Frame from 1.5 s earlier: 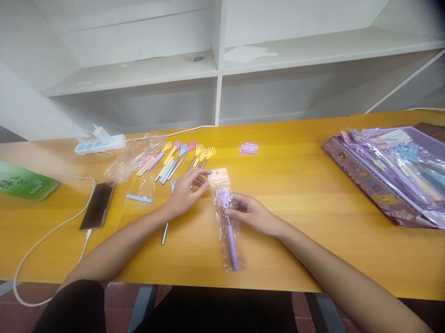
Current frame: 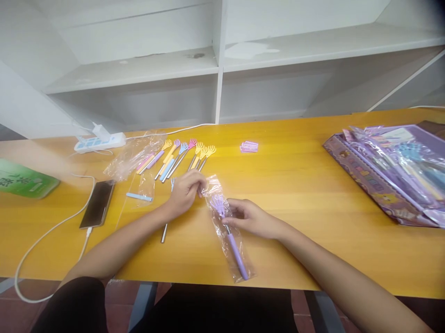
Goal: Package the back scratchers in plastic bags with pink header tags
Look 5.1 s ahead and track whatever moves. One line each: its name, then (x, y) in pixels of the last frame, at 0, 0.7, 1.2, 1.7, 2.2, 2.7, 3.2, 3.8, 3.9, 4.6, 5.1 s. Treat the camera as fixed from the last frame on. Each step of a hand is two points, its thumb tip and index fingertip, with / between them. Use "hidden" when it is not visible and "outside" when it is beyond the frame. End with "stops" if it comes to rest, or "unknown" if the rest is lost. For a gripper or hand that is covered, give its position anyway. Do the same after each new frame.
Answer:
purple back scratcher in clear plastic bag: (229, 231) (229, 232) (228, 233) (230, 241) (229, 241) (229, 243) (230, 243) (232, 246) (232, 248) stops
pink header tag: (250, 146) (250, 146) (250, 146) (250, 146) (250, 146) (248, 148) (251, 152) (226, 182) (225, 186) (221, 187) (219, 195)
left hand: (199, 179)/(204, 187) (202, 183)/(208, 182) (204, 180)/(209, 183) (217, 195)/(220, 178) (213, 185)/(216, 182) (211, 186)/(217, 182) (212, 186)/(218, 182) (206, 179)/(223, 182) (206, 179)/(224, 182) (206, 177)/(225, 186) (206, 179)/(227, 188)
right hand: (221, 222)/(216, 216) (222, 223)/(219, 219) (220, 225)/(220, 220) (241, 167)/(243, 171) (251, 153)/(253, 148) (254, 151)/(251, 148) (252, 152)/(255, 147) (235, 178)/(239, 179) (234, 180)/(237, 183) (232, 186)/(230, 182) (231, 190)/(220, 187)

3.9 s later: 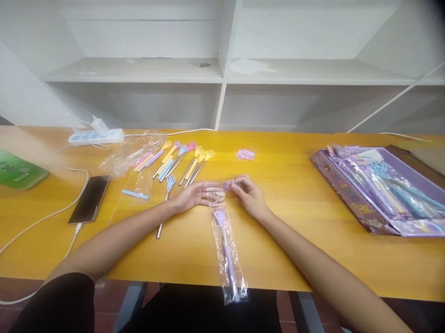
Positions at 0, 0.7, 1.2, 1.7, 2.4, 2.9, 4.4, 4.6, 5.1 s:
pink header tag: (229, 186) (225, 187) (223, 194) (223, 194) (222, 198) (225, 197) (227, 199) (228, 199) (224, 203)
left hand: (206, 180)/(222, 185) (207, 179)/(224, 189) (207, 180)/(225, 191) (206, 179)/(225, 190) (205, 180)/(225, 188) (205, 178)/(227, 186) (213, 198)/(218, 201) (214, 200)/(218, 205) (220, 200)/(206, 196)
right hand: (232, 184)/(234, 186) (230, 189)/(228, 185) (229, 193)/(219, 189) (229, 194)/(218, 190) (227, 197)/(221, 195) (224, 197)/(225, 181) (230, 190)/(227, 200) (227, 192)/(230, 201) (221, 200)/(228, 196)

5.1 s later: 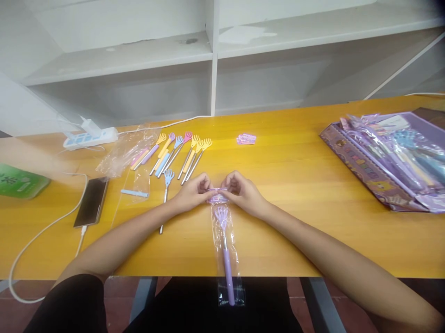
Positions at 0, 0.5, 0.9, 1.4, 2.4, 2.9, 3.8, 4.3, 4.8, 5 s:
purple back scratcher in clear plastic bag: (226, 249) (225, 251) (225, 247) (229, 238) (238, 178) hidden hidden hidden hidden hidden
pink header tag: (218, 197) (218, 196) (217, 193) (221, 188) (219, 164) hidden hidden hidden hidden hidden
left hand: (218, 192)/(205, 189) (221, 198)/(217, 188) (219, 198)/(217, 189) (216, 193)/(214, 187) (202, 171)/(198, 169) (206, 175)/(205, 176) (202, 181)/(205, 183) (192, 171)/(191, 170) (185, 167)/(183, 167) (182, 167)/(181, 169)
right hand: (220, 192)/(227, 187) (217, 200)/(218, 191) (219, 199)/(219, 191) (231, 187)/(224, 181) (262, 195)/(256, 197) unknown

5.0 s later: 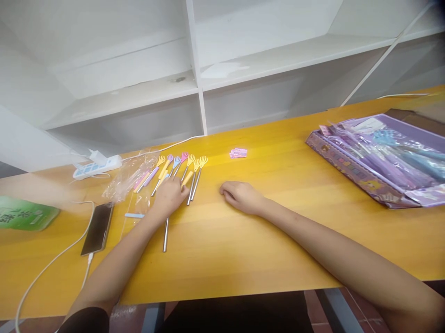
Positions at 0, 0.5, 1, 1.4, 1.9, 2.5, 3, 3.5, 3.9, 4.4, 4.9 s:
yellow handle sleeve: (187, 179) (199, 190) (199, 193) (207, 202) (198, 183) (205, 190) (204, 192) (210, 199) (199, 193) (206, 207) (211, 205)
yellow telescopic back scratcher: (197, 178) (197, 178) (204, 177) (216, 196) (240, 181) (238, 185) (237, 187) (234, 195) (239, 187) (231, 206) (227, 204)
left hand: (182, 186)/(181, 187) (196, 194)/(193, 190) (195, 196)/(192, 192) (199, 205)/(201, 200) (192, 187)/(195, 185) (197, 193)/(201, 189) (199, 196)/(203, 191) (205, 202)/(209, 197) (191, 190)/(197, 192) (198, 207)/(204, 209) (210, 207)/(210, 204)
right hand: (226, 193)/(223, 196) (226, 193)/(222, 195) (225, 193)/(221, 195) (221, 196)/(218, 193) (242, 183)/(243, 184) (232, 187)/(239, 188) (232, 188)/(238, 190) (227, 198)/(233, 197) (239, 187)/(246, 190) (229, 206)/(233, 209) (225, 207)/(230, 209)

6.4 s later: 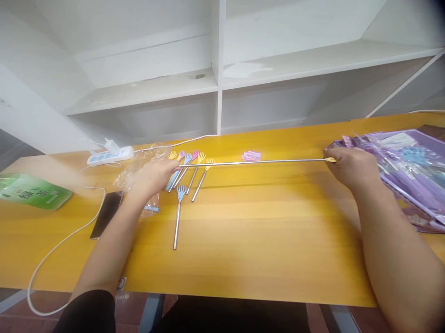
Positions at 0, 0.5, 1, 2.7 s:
yellow telescopic back scratcher: (254, 162) (259, 162) (249, 169) (224, 180)
left hand: (175, 169)/(174, 173) (176, 168)/(173, 173) (193, 177)/(188, 180) (181, 182)/(184, 186)
right hand: (327, 155)/(326, 162) (342, 152)/(335, 157) (298, 165)/(295, 168) (262, 178)/(260, 181)

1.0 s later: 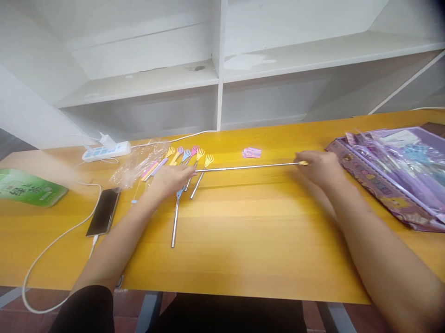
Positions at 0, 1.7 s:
yellow telescopic back scratcher: (249, 166) (223, 177)
left hand: (192, 174)/(186, 177) (179, 180)/(183, 184)
right hand: (298, 163)/(296, 166) (262, 175)/(260, 179)

